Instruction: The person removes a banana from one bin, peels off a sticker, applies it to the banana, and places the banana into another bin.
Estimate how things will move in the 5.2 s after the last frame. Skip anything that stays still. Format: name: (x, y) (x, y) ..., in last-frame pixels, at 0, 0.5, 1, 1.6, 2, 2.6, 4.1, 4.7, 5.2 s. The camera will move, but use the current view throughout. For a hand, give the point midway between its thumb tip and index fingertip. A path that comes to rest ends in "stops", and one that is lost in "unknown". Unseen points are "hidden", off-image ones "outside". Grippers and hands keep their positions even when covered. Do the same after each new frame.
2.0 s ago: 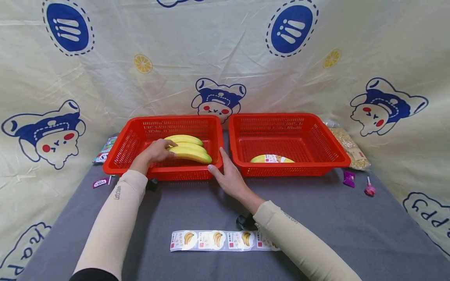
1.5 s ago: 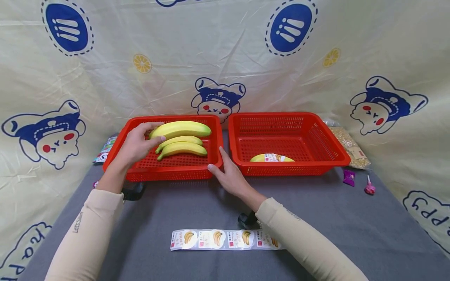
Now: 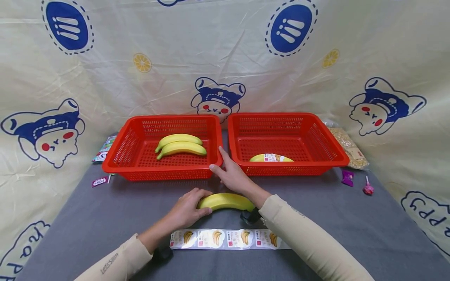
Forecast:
left hand: (220, 202) (227, 201) (227, 202) (234, 207) (250, 230) (256, 236) stops
right hand: (223, 156) (223, 156) (225, 158) (252, 198) (266, 224) (265, 233) (263, 235) (260, 231) (261, 232)

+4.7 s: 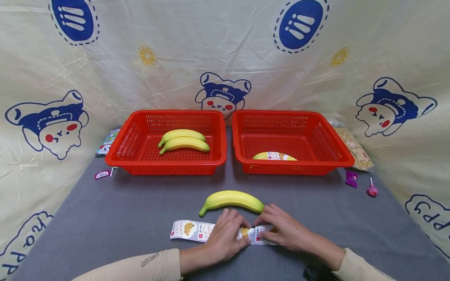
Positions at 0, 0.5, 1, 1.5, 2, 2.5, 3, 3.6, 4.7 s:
white sticker with banana picture: (266, 234) (265, 233) (267, 230) (269, 230) (275, 232) (284, 233) (262, 228) (243, 208) (235, 196)
left hand: (257, 232) (257, 233) (258, 229) (258, 230) (259, 232) (259, 232) (260, 226) (241, 208) (234, 194)
right hand: (263, 229) (263, 231) (266, 229) (265, 228) (272, 233) (287, 222) (262, 217) (254, 206) (252, 197)

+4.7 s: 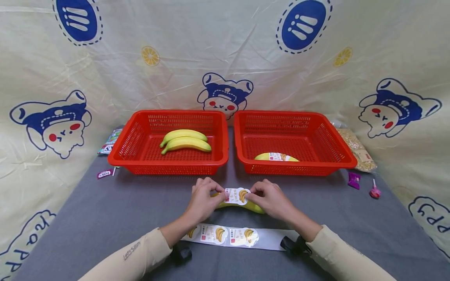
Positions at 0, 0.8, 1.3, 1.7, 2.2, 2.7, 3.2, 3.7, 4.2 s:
right hand: (254, 197) (252, 197) (252, 196) (248, 195) (247, 197) (245, 197) (244, 198) (241, 199) (246, 200)

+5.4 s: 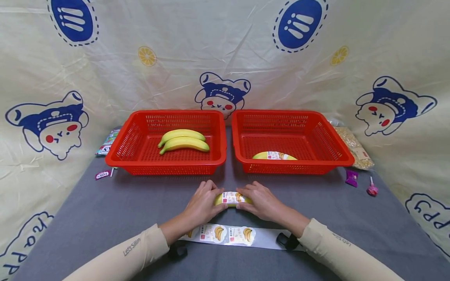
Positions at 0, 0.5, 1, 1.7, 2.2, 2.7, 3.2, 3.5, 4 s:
yellow banana: (231, 199) (233, 200) (233, 200) (234, 200) (261, 162) (274, 133) (274, 132) (270, 140) (272, 147)
white sticker with banana picture: (233, 197) (234, 199) (234, 199) (236, 199) (262, 161) (273, 131) (274, 131) (270, 139) (272, 145)
left hand: (234, 196) (231, 198) (228, 200) (227, 198) (249, 161) (263, 135) (268, 138) (267, 143) (269, 149)
right hand: (244, 198) (275, 172) (300, 164) stops

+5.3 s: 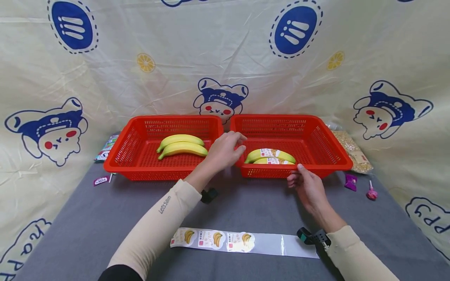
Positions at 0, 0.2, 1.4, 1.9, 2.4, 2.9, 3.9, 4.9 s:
yellow banana: (184, 148) (184, 148) (184, 148) (184, 148) (185, 148) (185, 149) (172, 129) (183, 189)
left hand: (253, 144) (233, 143) (176, 142) (182, 145) (182, 150) (183, 151) (166, 128) (175, 189)
right hand: (299, 167) (281, 174) (224, 156) stops

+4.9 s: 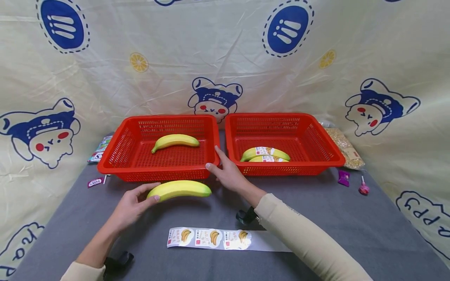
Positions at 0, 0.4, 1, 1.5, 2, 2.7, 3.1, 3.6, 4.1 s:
yellow banana: (179, 188) (205, 198) (226, 205) (228, 205) (231, 204) stops
left hand: (171, 189) (198, 196) (223, 204) (226, 204) (223, 203) (225, 231) (227, 235) stops
right hand: (219, 155) (219, 155) (219, 155) (219, 155) (226, 167) (240, 229) (241, 236) stops

